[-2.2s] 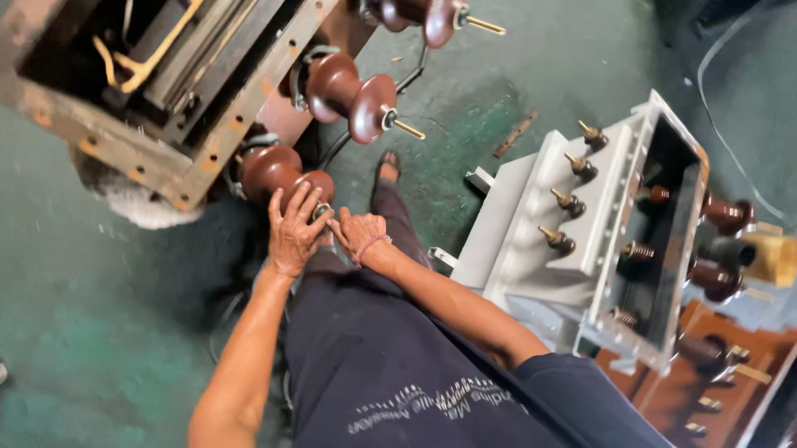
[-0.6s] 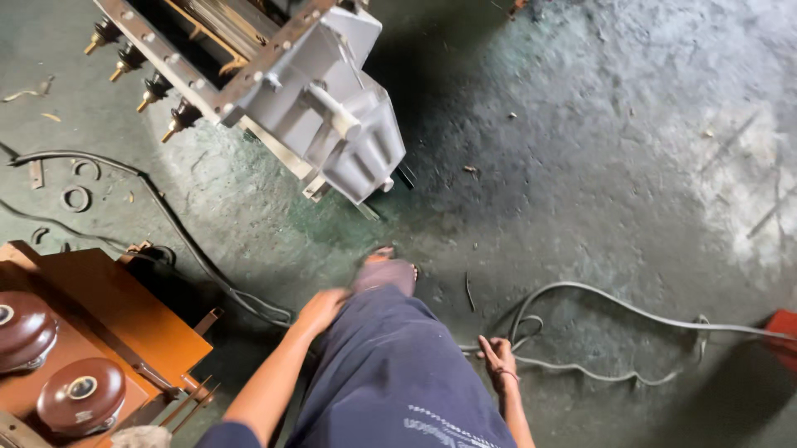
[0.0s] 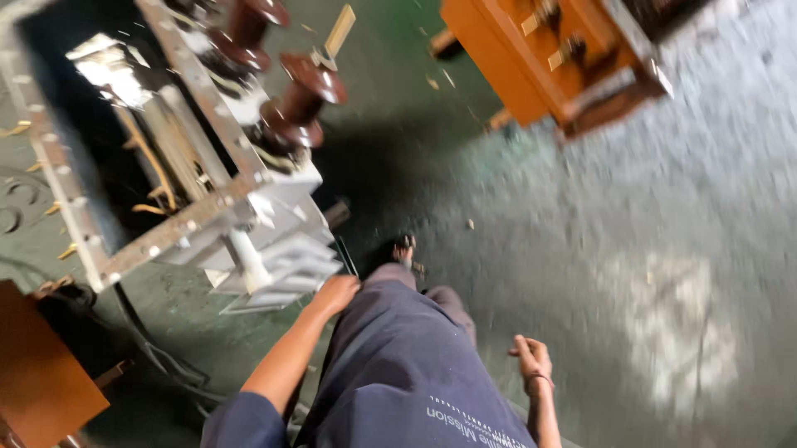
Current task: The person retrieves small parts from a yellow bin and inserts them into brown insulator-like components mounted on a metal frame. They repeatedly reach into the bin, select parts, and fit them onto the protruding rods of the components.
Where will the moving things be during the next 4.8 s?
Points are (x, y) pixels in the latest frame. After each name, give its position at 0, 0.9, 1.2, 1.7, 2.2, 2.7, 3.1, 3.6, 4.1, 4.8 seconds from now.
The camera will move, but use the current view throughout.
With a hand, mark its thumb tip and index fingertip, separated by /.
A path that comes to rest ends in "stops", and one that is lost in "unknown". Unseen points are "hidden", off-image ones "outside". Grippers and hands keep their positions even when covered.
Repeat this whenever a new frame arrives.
left hand: (365, 282)/(362, 284) (370, 41)/(363, 40) outside outside outside outside outside outside outside outside
right hand: (515, 329)/(522, 333) (471, 15)/(473, 22) outside outside outside outside outside outside outside outside

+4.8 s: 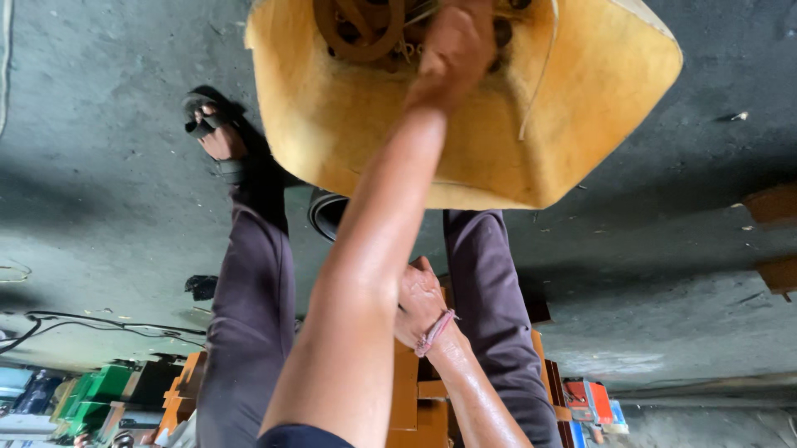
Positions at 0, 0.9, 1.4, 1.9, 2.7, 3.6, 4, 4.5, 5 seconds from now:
handful of small washers and nuts: hidden hidden hidden hidden (465, 171) (505, 222) (504, 221) (500, 230) (459, 252)
left hand: (488, 2)/outside outside outside (487, 35)/(482, 52) (498, 157)/(491, 165) outside (517, 5)/(511, 0) (531, 9)/(524, 7) (429, 269)/(443, 240)
right hand: (370, 297)/(371, 273) (372, 284)/(371, 251) (372, 274)/(384, 246) (428, 226)/(432, 227) (464, 218)/(482, 192) (477, 199)/(486, 206) (473, 204)/(483, 209) (470, 208)/(478, 213) (454, 251)/(462, 233)

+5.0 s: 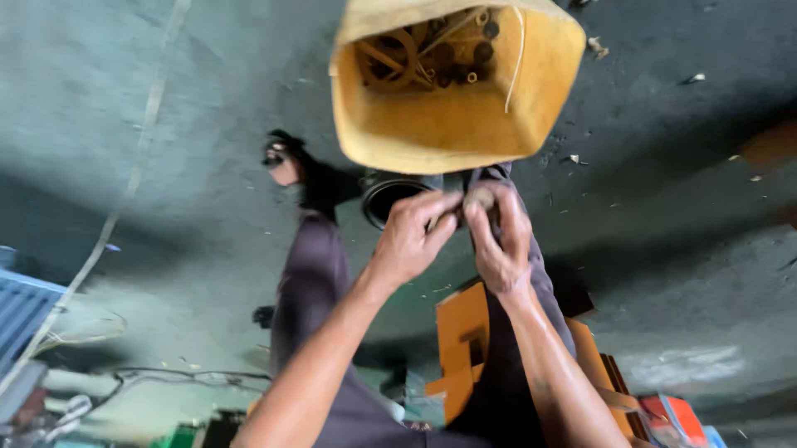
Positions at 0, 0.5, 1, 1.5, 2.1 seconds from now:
handful of small washers and nuts: (477, 200) outside outside hidden hidden
left hand: (456, 214)/(463, 194) (593, 426)/(619, 425) unknown
right hand: (473, 201)/(477, 188) outside unknown

